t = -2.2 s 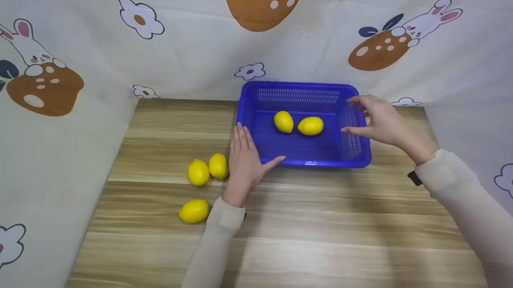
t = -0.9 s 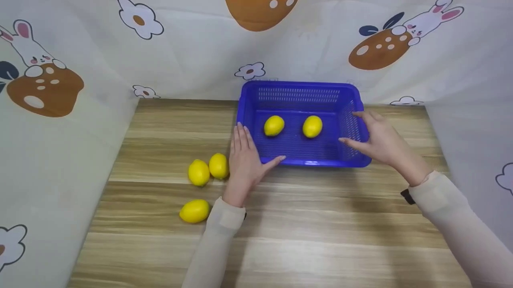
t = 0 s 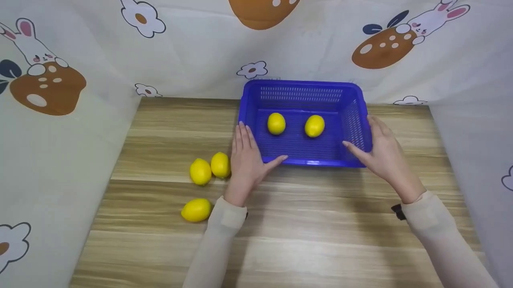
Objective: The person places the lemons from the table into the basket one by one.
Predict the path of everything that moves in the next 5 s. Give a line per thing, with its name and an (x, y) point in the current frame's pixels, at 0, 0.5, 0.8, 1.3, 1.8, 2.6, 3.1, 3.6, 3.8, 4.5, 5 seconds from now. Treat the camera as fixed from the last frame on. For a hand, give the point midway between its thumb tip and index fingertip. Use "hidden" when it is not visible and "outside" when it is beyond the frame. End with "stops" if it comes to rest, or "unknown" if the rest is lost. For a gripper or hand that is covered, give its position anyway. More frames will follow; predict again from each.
right hand: (354, 131) (351, 137) (349, 139) stops

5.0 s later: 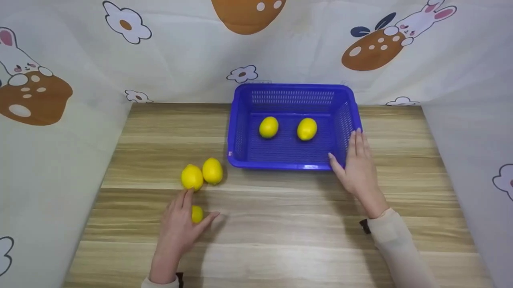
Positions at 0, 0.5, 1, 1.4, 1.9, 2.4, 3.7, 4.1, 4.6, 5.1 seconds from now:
yellow lemon: (192, 215) (192, 215) (193, 216) (193, 216) (192, 216) (192, 214) (201, 207) (205, 202) (208, 196) (210, 192)
left hand: (202, 203) (201, 209) (199, 213) (198, 214) (195, 217) (197, 215) (205, 208) (208, 203) (212, 198) (214, 194)

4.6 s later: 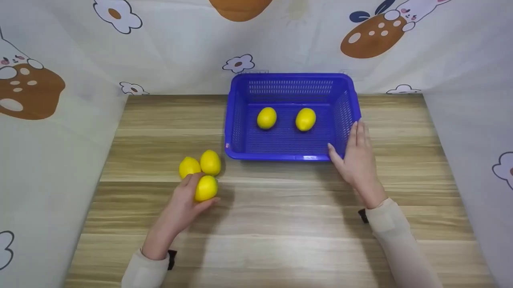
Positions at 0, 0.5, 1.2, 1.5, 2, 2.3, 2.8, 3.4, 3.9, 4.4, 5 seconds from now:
yellow lemon: (205, 188) (207, 185) (219, 172) (222, 167) (224, 159) (228, 155) (236, 147) (242, 138) (246, 135) (251, 129) (249, 122)
left hand: (210, 190) (212, 186) (222, 175) (224, 173) (229, 163) (234, 159) (241, 150) (246, 140) (249, 137) (254, 131) (251, 125)

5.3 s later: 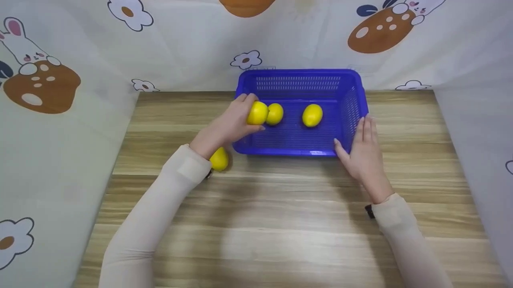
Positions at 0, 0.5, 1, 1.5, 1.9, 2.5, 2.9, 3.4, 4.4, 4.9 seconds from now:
yellow lemon: (256, 114) (259, 112) (304, 123) stops
left hand: (259, 119) (262, 118) (265, 114) (259, 119) (253, 123) (241, 129) (234, 133) (224, 143) (206, 154) (202, 160)

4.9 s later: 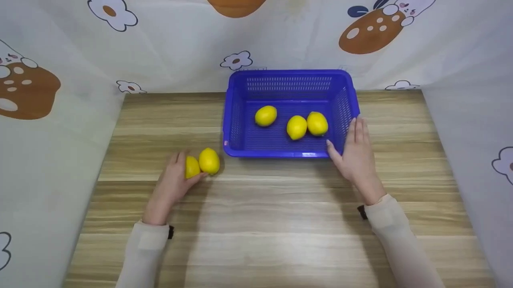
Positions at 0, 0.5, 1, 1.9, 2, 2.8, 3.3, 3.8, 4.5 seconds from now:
yellow lemon: (190, 167) (191, 168) (192, 165) (192, 164) (190, 165) (185, 164) (182, 163) (183, 158) (193, 151)
left hand: (193, 164) (190, 167) (190, 165) (190, 166) (188, 167) (181, 168) (178, 167) (179, 161) (189, 154)

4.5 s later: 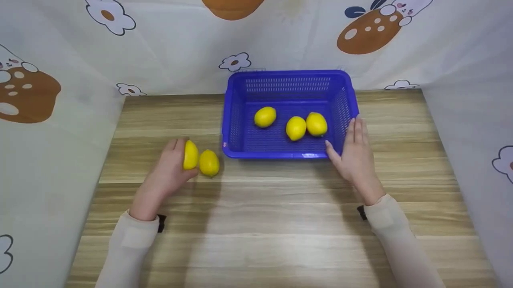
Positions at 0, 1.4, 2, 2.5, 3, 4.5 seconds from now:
yellow lemon: (188, 155) (211, 142) (222, 136) (234, 131) (243, 124) (261, 111)
left hand: (188, 155) (211, 142) (224, 136) (234, 132) (244, 126) (260, 113)

